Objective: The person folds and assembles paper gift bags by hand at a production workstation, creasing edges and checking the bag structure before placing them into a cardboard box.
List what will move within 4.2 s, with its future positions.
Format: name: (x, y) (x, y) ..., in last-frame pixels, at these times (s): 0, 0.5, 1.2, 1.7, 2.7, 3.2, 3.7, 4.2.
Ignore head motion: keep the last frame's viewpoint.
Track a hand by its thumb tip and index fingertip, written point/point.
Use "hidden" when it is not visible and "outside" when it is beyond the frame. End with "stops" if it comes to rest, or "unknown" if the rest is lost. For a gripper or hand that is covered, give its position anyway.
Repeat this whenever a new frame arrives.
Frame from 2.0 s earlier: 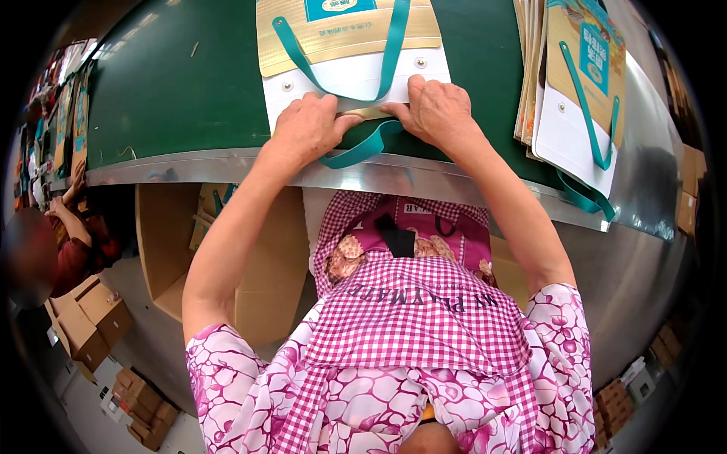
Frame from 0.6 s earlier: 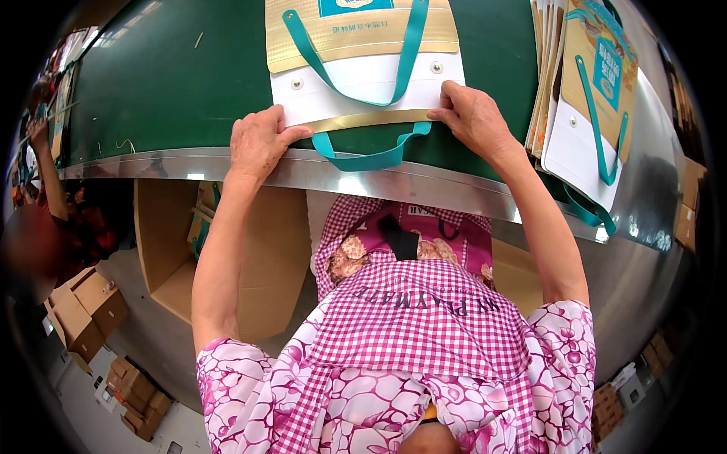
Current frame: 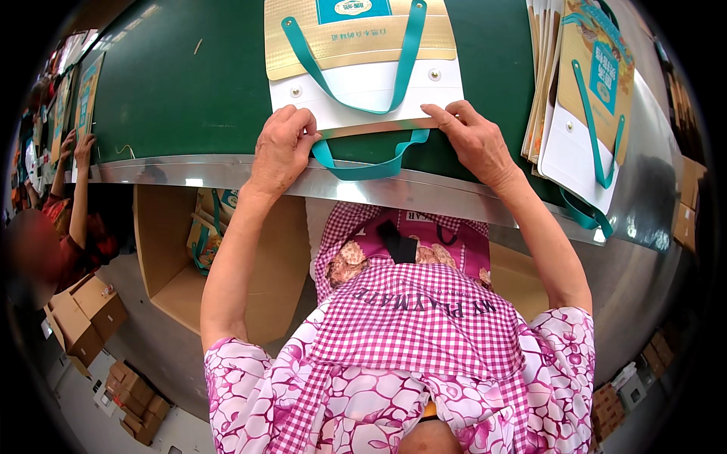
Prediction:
gold and teal paper gift bag with ribbon handles: (363, 48) (361, 50) (362, 41) (357, 24) (354, 29) (351, 29) (352, 22) (352, 22)
left hand: (313, 133)/(304, 131) (313, 139)/(313, 133) (308, 132)/(313, 121) (316, 103)/(313, 103) (313, 69)/(316, 60) (377, 118)/(393, 76) (341, 126)/(356, 79) (351, 136)/(361, 84)
right hand: (449, 126)/(427, 110) (449, 131)/(429, 114) (451, 110)/(441, 101) (462, 81)/(444, 72) (424, 47)/(420, 42) (416, 51)/(418, 47) stops

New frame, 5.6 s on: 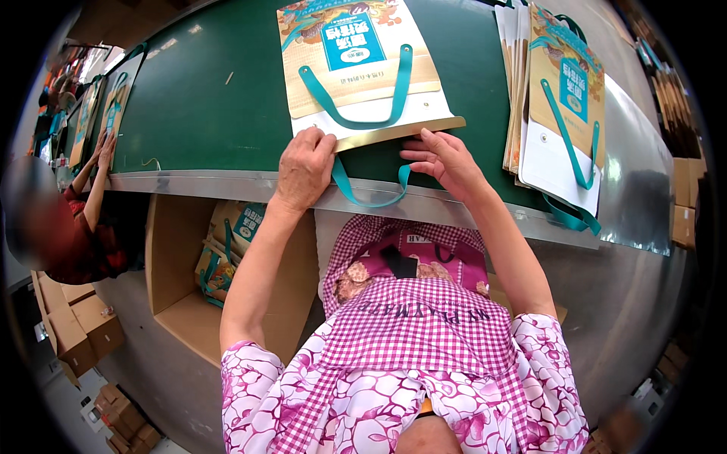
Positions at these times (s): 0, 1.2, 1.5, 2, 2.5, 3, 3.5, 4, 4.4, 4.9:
gold and teal paper gift bag with ribbon handles: (360, 66) (350, 64) (348, 62) (406, 19) (383, 105) (400, 131) (400, 114) (405, 135) stops
left hand: (330, 149)/(332, 141) (376, 24)/(370, 27) (406, 6)/(401, 14) (342, 90)/(325, 71) (392, 289)/(396, 270) (297, 266)/(286, 247) (330, 232)/(317, 192) (348, 235)/(354, 218) (349, 224)/(362, 213) (357, 208)/(356, 205)
right hand: (426, 127)/(412, 135) outside (402, 162)/(389, 111) (484, 91)/(459, 67) (457, 198)/(450, 164) (464, 210)/(455, 190) (484, 169)/(464, 147) (465, 232)/(453, 220) (459, 229)/(455, 219) (463, 211)/(464, 209)

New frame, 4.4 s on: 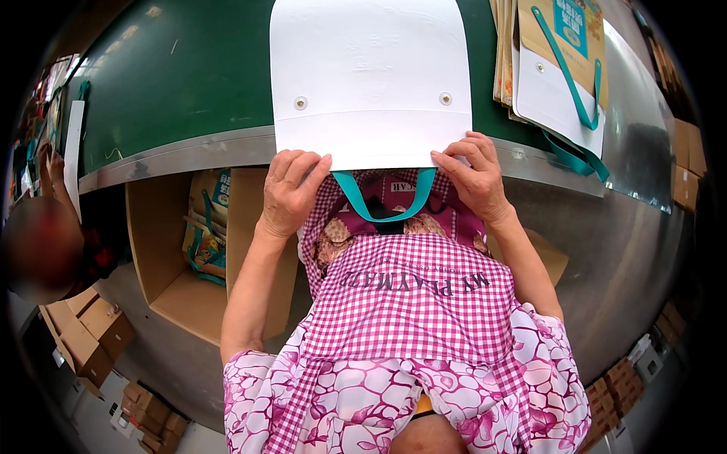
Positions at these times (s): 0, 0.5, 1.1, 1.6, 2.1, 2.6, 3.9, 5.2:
gold and teal paper gift bag with ribbon handles: (370, 62) (370, 60) (372, 63) (374, 66) (376, 63) (371, 66) (371, 60) (370, 44)
left hand: (316, 171)/(328, 157) (322, 151)/(320, 149) (367, 149)/(325, 135) (396, 151)/(356, 134) (393, 147)/(354, 130) (333, 148)/(297, 141) (296, 166)/(310, 149) (301, 81)/(292, 85)
right hand: (445, 165)/(439, 154) (448, 144)/(448, 142) (435, 140)/(446, 137) (440, 141)/(454, 139) (402, 156)/(415, 151) (403, 140)/(413, 139) (406, 156)/(408, 144) (406, 71)/(410, 69)

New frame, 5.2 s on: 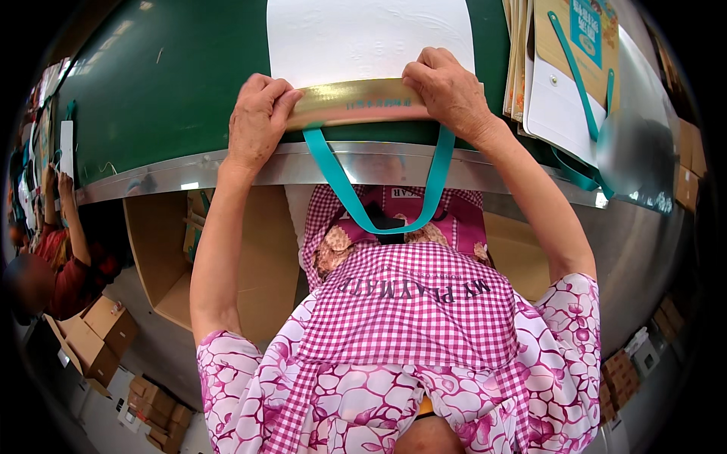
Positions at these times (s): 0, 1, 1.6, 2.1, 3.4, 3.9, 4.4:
gold and teal paper gift bag with ribbon handles: (370, 48) (373, 45) (371, 35) (369, 11) (395, 69) (415, 76) (424, 66)
left hand: (296, 90)/(286, 94) (383, 107)/(371, 91) (314, 131)/(297, 109) (366, 129)/(353, 105) outside/(257, 16) outside/(267, 12) (275, 4)/(267, 20)
right hand: (409, 78)/(412, 75) (400, 92)/(408, 79) (424, 96)/(440, 95) (427, 91)/(440, 94) (538, 195)/(530, 179) (551, 193)/(544, 175) (590, 83)/(576, 62)

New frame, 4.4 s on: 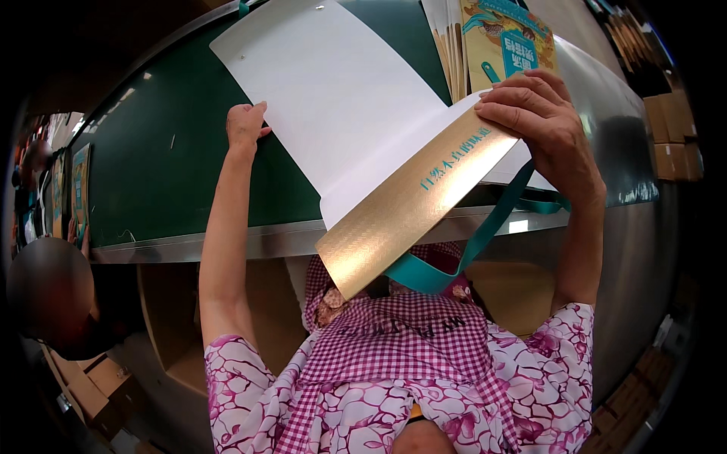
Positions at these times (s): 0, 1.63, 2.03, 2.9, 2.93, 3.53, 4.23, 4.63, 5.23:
gold and teal paper gift bag with ribbon handles: (381, 148) (266, 144) (276, 204) (291, 119) (296, 113) (325, 106) (318, 132) (326, 115) (324, 122)
left hand: (263, 101)/(258, 116) (250, 268)/(232, 253) (326, 303)/(301, 278) (219, 172)/(227, 180) (222, 175)/(230, 180) (226, 125)/(238, 128) (244, 179)/(250, 167) (253, 166)/(256, 162) (266, 171)/(250, 185)
right hand: (506, 121)/(486, 110) (297, 132)/(264, 104) (331, 236)/(305, 215) (387, 151)/(375, 151) (390, 144)/(378, 146) (413, 107)/(402, 103) (409, 168)/(400, 160) (407, 152)/(403, 140) (397, 155)/(409, 140)

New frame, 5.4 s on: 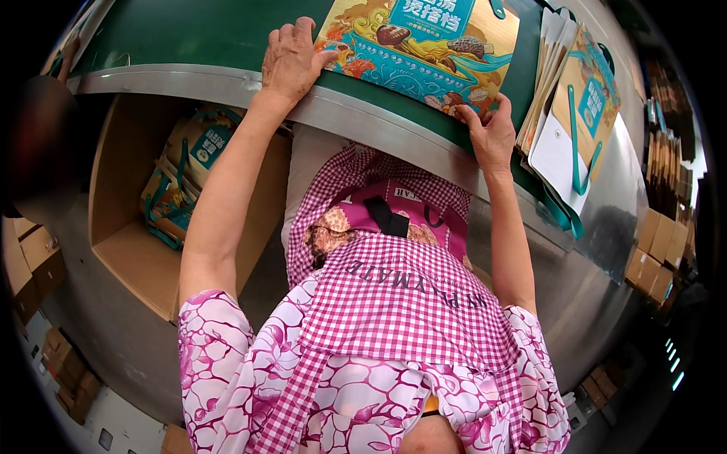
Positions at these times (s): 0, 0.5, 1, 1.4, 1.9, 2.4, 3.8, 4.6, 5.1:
gold and teal paper gift bag with ribbon handles: (423, 34) (418, 28) (422, 25) (423, 15) (425, 13) (425, 16) outside outside (201, 139)
left hand: (329, 45)/(314, 33) (393, 98)/(414, 80) (370, 93)/(395, 80) (387, 107)/(409, 90) (344, 79)/(360, 64) (369, 89)/(369, 47) (343, 87)/(344, 53) (336, 151)/(194, 68) (284, 206)/(240, 170)
right hand: (462, 107)/(493, 94) (455, 111)/(443, 87) (437, 113)/(438, 84) (428, 116)/(436, 79) (433, 118)/(441, 82) outside unknown

